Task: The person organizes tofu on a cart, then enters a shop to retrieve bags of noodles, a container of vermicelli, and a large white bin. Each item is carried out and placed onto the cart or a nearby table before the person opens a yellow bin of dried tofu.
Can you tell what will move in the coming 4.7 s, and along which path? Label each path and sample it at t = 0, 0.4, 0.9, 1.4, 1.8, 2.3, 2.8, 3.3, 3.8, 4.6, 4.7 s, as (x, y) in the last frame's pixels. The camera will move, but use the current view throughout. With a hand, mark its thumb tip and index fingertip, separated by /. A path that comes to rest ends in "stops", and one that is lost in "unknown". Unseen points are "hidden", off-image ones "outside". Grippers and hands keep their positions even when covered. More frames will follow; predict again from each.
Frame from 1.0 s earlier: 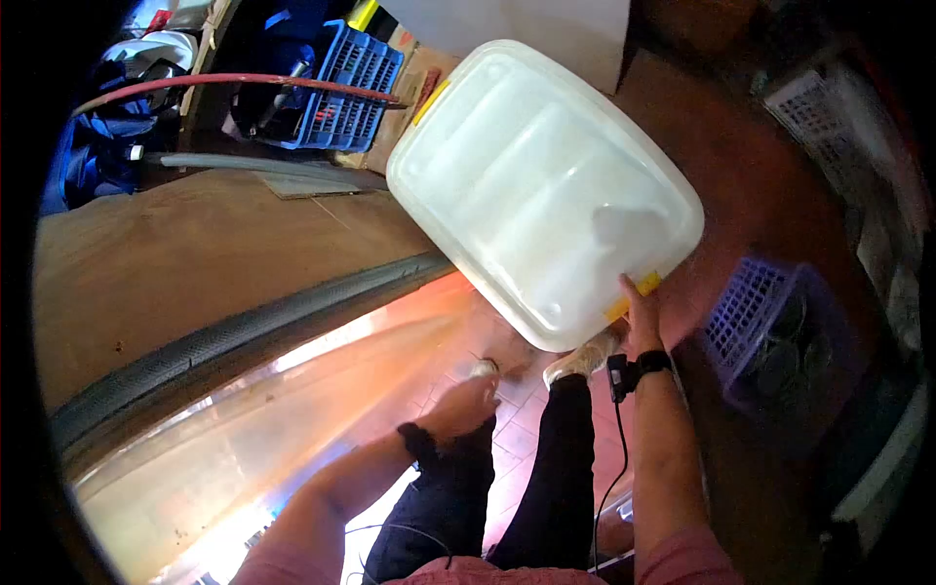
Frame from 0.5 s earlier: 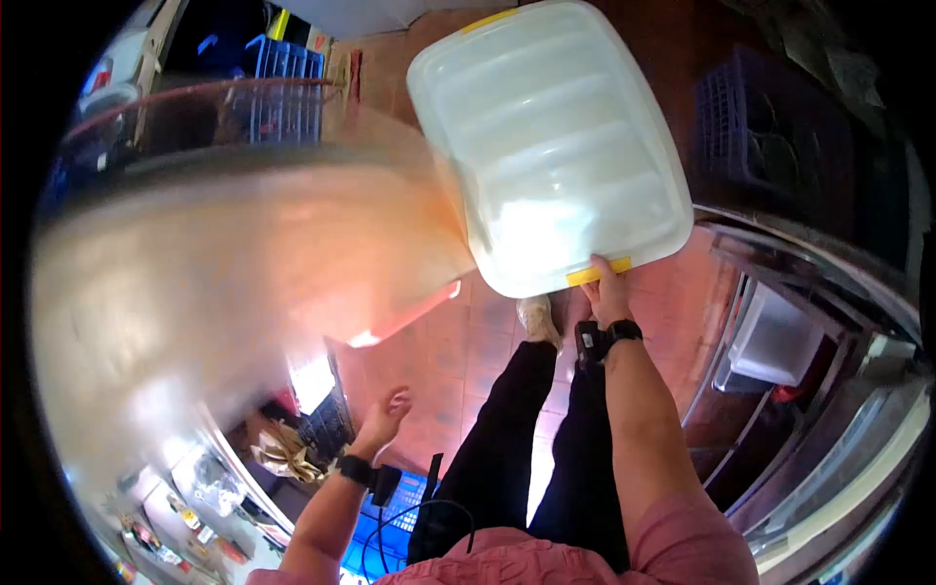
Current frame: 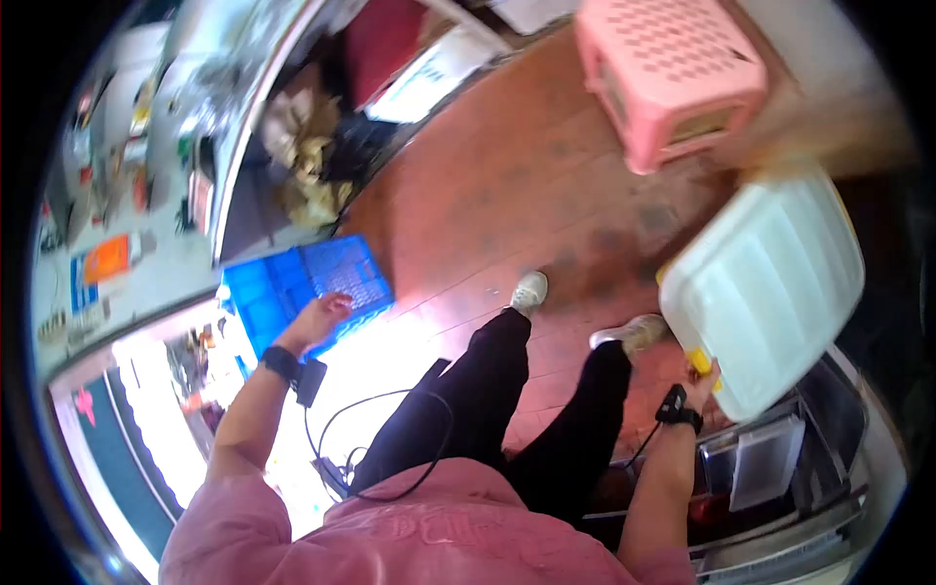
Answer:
white plastic bin lid: (763, 290) (651, 330) (481, 365) (383, 386) (349, 408) (334, 439) (348, 427) (346, 431) (336, 444) (340, 462) (342, 466)
yellow bin of dried tofu: (749, 295) (602, 326) (464, 351) (393, 385) (366, 402) (351, 421) (360, 411) (354, 416) (344, 434) (348, 455) (350, 459)
left hand: (347, 307)/(348, 298) (255, 335)/(242, 321) (269, 362)/(268, 344) (271, 376)/(271, 361) (269, 383)/(268, 373) (337, 412)/(344, 402) (360, 383)/(365, 373) (339, 412)/(344, 404) (355, 445)/(357, 440) (361, 467)/(367, 467) (360, 470)/(367, 470)
right hand: (716, 354)/(702, 350) (596, 370)/(589, 359) (457, 394)/(458, 385) (385, 411)/(386, 406) (359, 420)/(361, 415) (343, 428)/(349, 426) (340, 424)/(346, 423) (352, 431)/(356, 429) (333, 432)/(333, 427) (335, 443)/(337, 440) (338, 448)/(340, 446)

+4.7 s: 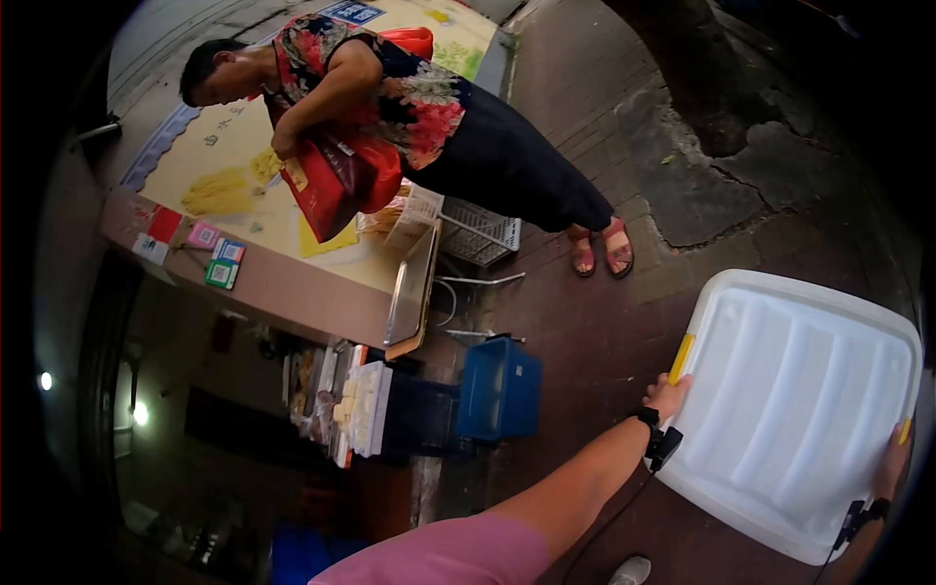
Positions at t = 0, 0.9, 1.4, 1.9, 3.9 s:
white plastic bin lid: (790, 409) (825, 216) (833, 211) (812, 22) (646, 34)
yellow bin of dried tofu: (784, 412) (827, 257) (831, 264) hidden (802, 338)
left hand: (688, 375)/(664, 374) (722, 300)/(720, 314) (725, 313)/(730, 336) (739, 2)/(755, 32) unknown
right hand: (898, 423)/(900, 419) (891, 198)/(903, 209) (895, 206)/(903, 225) unknown

